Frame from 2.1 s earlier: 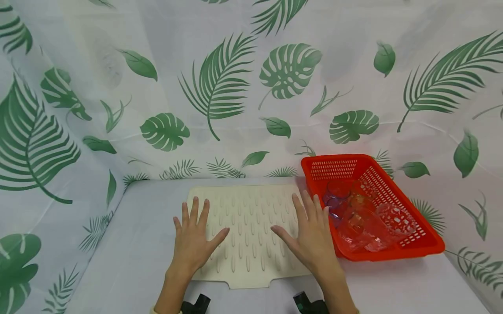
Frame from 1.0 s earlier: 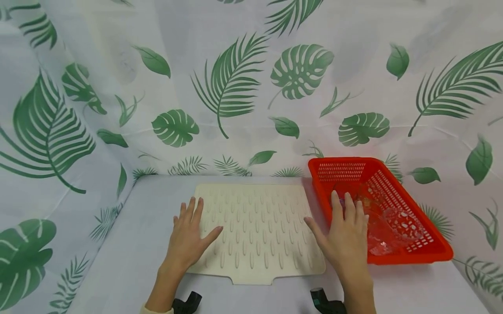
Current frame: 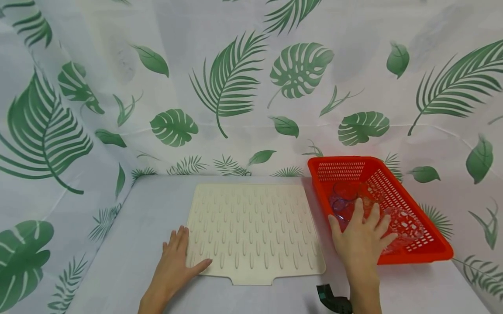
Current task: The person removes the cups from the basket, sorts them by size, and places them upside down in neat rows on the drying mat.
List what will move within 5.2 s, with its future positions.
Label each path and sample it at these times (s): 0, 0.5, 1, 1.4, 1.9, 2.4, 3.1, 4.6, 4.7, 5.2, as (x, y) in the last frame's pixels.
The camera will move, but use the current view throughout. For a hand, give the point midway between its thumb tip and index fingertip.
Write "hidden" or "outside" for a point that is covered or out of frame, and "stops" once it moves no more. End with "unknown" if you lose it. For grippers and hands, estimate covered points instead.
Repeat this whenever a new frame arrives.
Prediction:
pink translucent cup: hidden hidden hidden hidden (358, 225) (360, 222) (362, 215) (309, 212) (305, 212) (290, 214)
left hand: (208, 242) (205, 254) stops
right hand: (354, 211) (360, 212) (366, 212) (366, 215) (364, 218) (365, 220) (372, 208) (314, 206) (310, 207) (297, 210)

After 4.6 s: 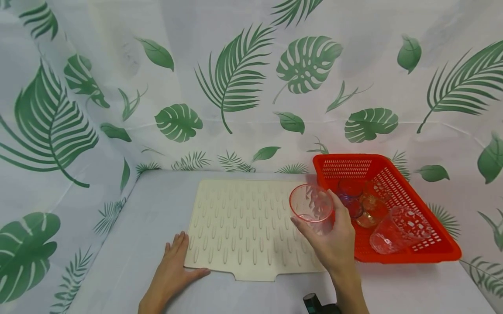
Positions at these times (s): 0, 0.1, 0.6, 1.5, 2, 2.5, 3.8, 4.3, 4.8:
pink translucent cup: (314, 209) (311, 210) (295, 211) (273, 222) (267, 228) (261, 235) (253, 231) (252, 229) (246, 225)
left hand: (208, 251) (208, 250) (221, 235) (262, 222) (263, 225) (267, 231) (262, 227) (260, 226) (243, 221)
right hand: (319, 204) (316, 204) (302, 207) (282, 217) (276, 223) (272, 228) (258, 241) (253, 246) (269, 237)

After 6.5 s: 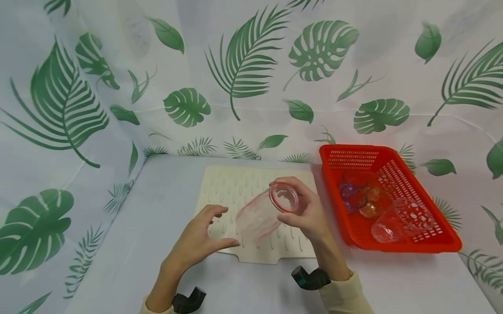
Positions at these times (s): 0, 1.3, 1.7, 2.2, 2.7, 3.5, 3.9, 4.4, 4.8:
pink translucent cup: (266, 212) (241, 182) (233, 177) (225, 173) (223, 173) stops
left hand: (243, 225) (212, 233) (211, 234) unknown
right hand: (282, 196) (248, 174) (240, 168) (233, 164) (231, 163) (230, 157) (232, 157) (238, 150) (245, 145)

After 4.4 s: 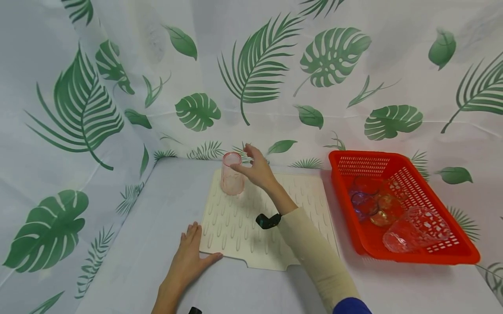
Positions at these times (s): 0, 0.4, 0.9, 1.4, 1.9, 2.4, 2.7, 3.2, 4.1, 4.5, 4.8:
right hand: (248, 154) (255, 150) (268, 151) (280, 157) (299, 163) (321, 171) (331, 174) (346, 178) (407, 183) (430, 191) (439, 199)

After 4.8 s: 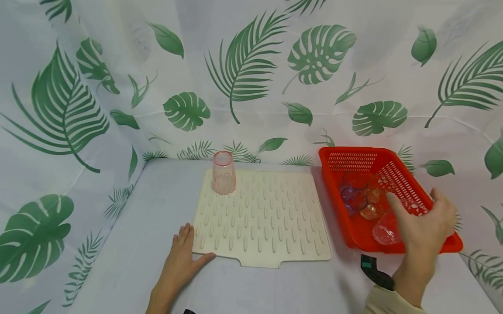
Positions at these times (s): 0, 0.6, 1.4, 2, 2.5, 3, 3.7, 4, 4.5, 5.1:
large clear cup: (399, 223) (399, 223) (399, 223) (402, 223) (405, 221) (408, 213) (402, 201) (388, 195) (367, 192) (352, 192)
right hand: (423, 191) (422, 203) (420, 214) (419, 216) (422, 214) (430, 204) (419, 188) (403, 183) (378, 181) (360, 182)

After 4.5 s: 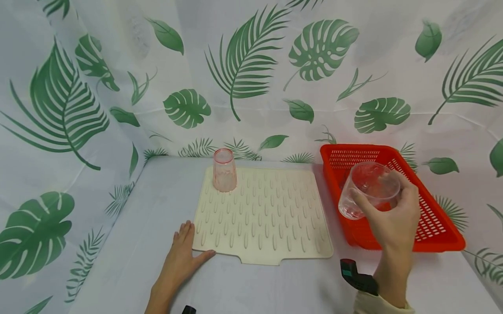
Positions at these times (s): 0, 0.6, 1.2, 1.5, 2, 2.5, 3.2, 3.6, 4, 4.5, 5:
large clear cup: (368, 190) (352, 190) (335, 190) (322, 192) (296, 201) (274, 214) (265, 220) (262, 221) (255, 219) (250, 217) (244, 214)
left hand: (213, 236) (212, 234) (230, 216) (246, 210) (271, 210) (272, 213) (273, 216) (273, 217) (266, 212) (259, 209) (253, 206)
right hand: (380, 179) (362, 180) (344, 183) (331, 186) (305, 197) (282, 210) (273, 217) (271, 217) (263, 222) (252, 232) (251, 236)

